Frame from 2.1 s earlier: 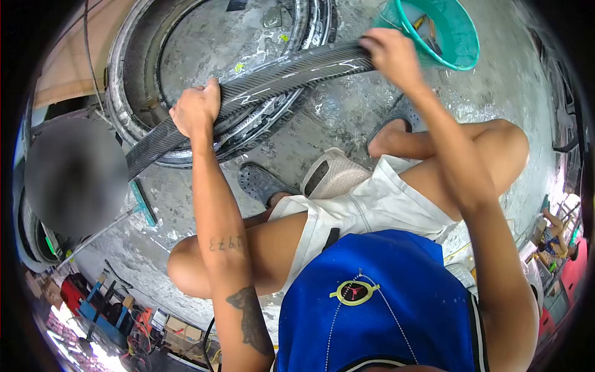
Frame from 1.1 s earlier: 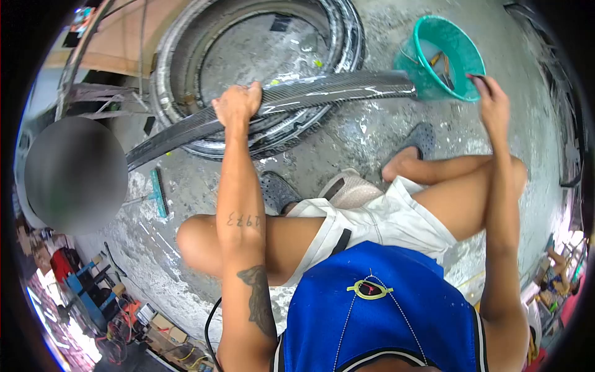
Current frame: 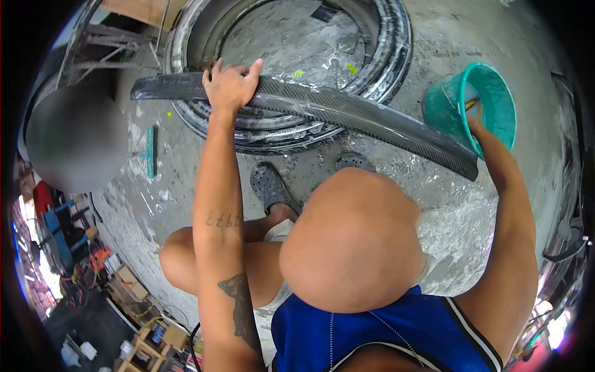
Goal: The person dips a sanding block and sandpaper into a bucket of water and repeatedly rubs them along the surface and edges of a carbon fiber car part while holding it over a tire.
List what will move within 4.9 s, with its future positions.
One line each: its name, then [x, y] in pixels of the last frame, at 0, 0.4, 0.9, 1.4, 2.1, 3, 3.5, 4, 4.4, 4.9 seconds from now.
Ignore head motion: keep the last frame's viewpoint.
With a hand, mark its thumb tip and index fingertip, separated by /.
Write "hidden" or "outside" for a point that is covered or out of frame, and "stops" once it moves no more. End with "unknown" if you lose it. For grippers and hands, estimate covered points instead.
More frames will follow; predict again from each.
long curved carbon fiber car part: [311, 101] [308, 100] [301, 98] stops
red sanding block wrapped in black sandpaper: [503, 128] [447, 101] [410, 126] [366, 114] [368, 115] [324, 110] [326, 105] [352, 107] [344, 105] [350, 108]
right hand: [455, 108]/[455, 103] [441, 106]/[440, 95] [410, 129]/[404, 119] [367, 116]/[360, 109] [369, 120]/[363, 111] [331, 110]/[319, 102] [332, 103]/[323, 97] [359, 107]/[351, 103] [353, 106]/[346, 100] [353, 108]/[350, 102]

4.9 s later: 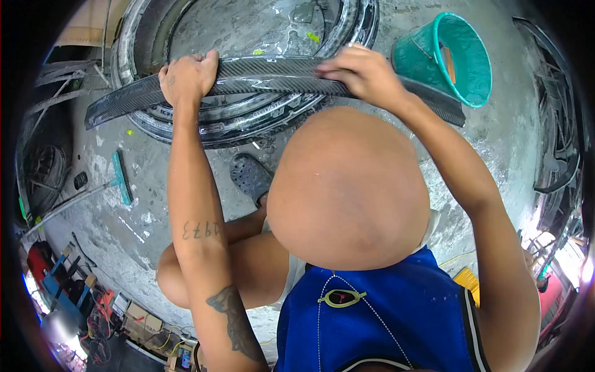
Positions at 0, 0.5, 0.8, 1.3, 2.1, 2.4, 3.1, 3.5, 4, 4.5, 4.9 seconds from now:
long curved carbon fiber car part: [268, 74] [273, 75] [272, 74] [275, 75] [273, 75] [272, 75] [263, 74] [254, 73] [251, 73] stops
red sanding block wrapped in black sandpaper: [328, 72] [343, 72] [379, 74] [399, 79] [427, 93] [310, 70] [365, 75] [323, 69] [327, 69] [312, 66] [320, 74]
right hand: [331, 71]/[326, 66] [344, 72]/[337, 67] [377, 70]/[370, 66] [396, 75]/[395, 71] [425, 93]/[422, 88] [321, 71]/[313, 65] [355, 75]/[348, 68] [330, 70]/[315, 62] [326, 71]/[323, 63] [311, 70]/[306, 63] [315, 77]/[309, 70]

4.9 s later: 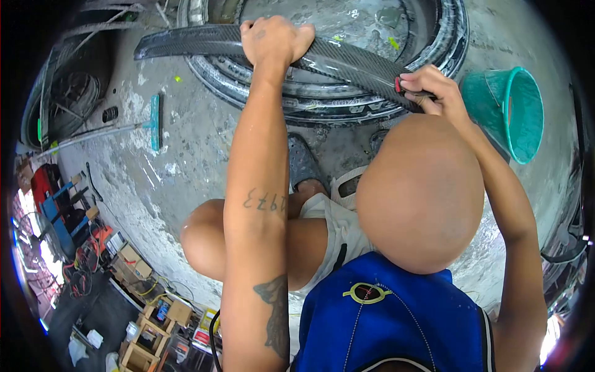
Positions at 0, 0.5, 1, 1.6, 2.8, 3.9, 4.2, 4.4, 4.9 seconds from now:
long curved carbon fiber car part: [335, 60] [336, 60] [336, 60] [338, 61] [349, 66] [359, 72] [369, 79] [363, 75] [394, 34]
red sanding block wrapped in black sandpaper: [409, 88] [414, 93] [417, 99] [421, 92] [381, 67] [437, 109] [503, 193] [483, 179] [543, 113]
left hand: [305, 27]/[284, 33] [304, 27]/[286, 31] [303, 30]/[282, 35] [308, 25]/[285, 31] [306, 26]/[286, 29] [307, 24]/[282, 27] [304, 23]/[280, 28] [304, 24]/[278, 27] [338, 4]/[298, 28]
right hand: [403, 89]/[401, 81] [409, 90]/[404, 84] [413, 100]/[407, 91] [421, 97]/[417, 90] [381, 67]/[377, 59] [443, 112]/[437, 101] [511, 185]/[505, 176] [496, 172]/[487, 162] [551, 107]/[543, 100]

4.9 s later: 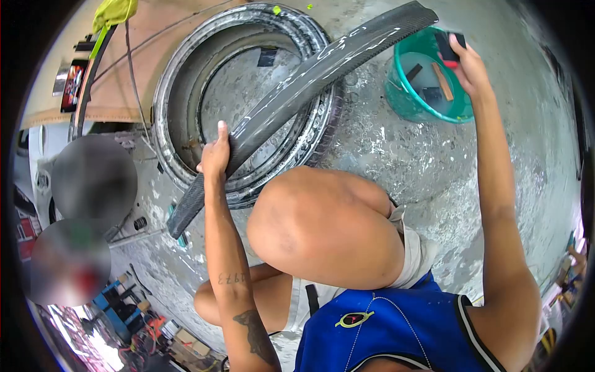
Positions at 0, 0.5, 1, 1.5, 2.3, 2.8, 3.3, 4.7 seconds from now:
long curved carbon fiber car part: [279, 104] [269, 115] [258, 130] [250, 141] [258, 132] [257, 135] [259, 134] [253, 139]
red sanding block wrapped in black sandpaper: [450, 48] [367, 64] [273, 101] [265, 110] [323, 51] [311, 63] [291, 83] [282, 88]
left hand: [222, 119]/[220, 141] [235, 130]/[224, 132] [216, 147]/[216, 159] [213, 148]/[214, 163] [218, 151]/[217, 166] stops
right hand: [450, 33]/[442, 35] [426, 97]/[423, 96] [274, 100]/[267, 98] [270, 105]/[260, 102] [321, 54]/[309, 52] [310, 58]/[302, 54] [292, 77]/[287, 76] [281, 80]/[275, 79]

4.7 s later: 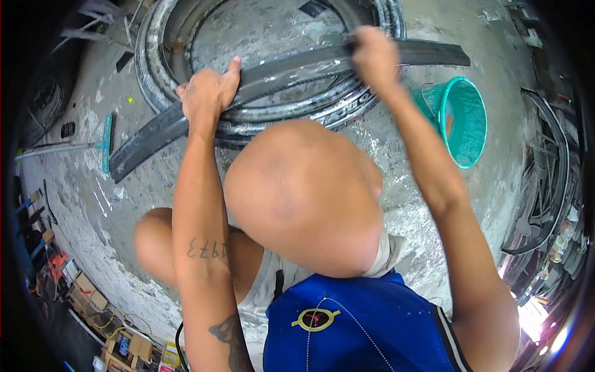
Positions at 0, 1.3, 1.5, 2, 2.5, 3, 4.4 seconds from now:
red sanding block wrapped in black sandpaper: [352, 46] [393, 45] [308, 52] [294, 60] [302, 62] [310, 64] [304, 68]
right hand: [358, 40]/[352, 34] [397, 40]/[391, 34] [317, 51]/[311, 46] [305, 56]/[291, 47] [318, 59]/[308, 51] [334, 59]/[320, 51] [319, 67]/[300, 56]

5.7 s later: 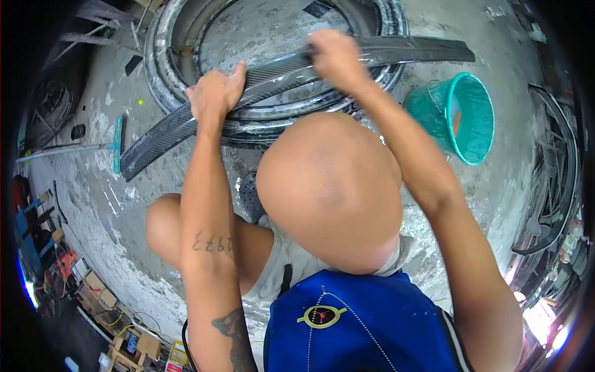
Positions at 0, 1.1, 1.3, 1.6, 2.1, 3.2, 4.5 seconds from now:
long curved carbon fiber car part: [286, 73] [293, 69] [299, 68] [288, 72] [301, 80] [280, 91] [300, 81]
red sanding block wrapped in black sandpaper: [311, 52] [316, 56] [463, 60] [449, 109] [477, 88] [282, 91] [258, 106]
left hand: [243, 62]/[223, 78] [241, 61]/[222, 79] [239, 56]/[220, 80] [245, 58]/[228, 83] [286, 66]/[261, 64] [234, 90]/[219, 90] [255, 78]/[227, 93]
right hand: [321, 48]/[314, 39] [330, 55]/[319, 48] [464, 59]/[464, 56] [440, 109]/[440, 105] [471, 82]/[472, 81] [291, 83]/[277, 78] [269, 95]/[259, 90]

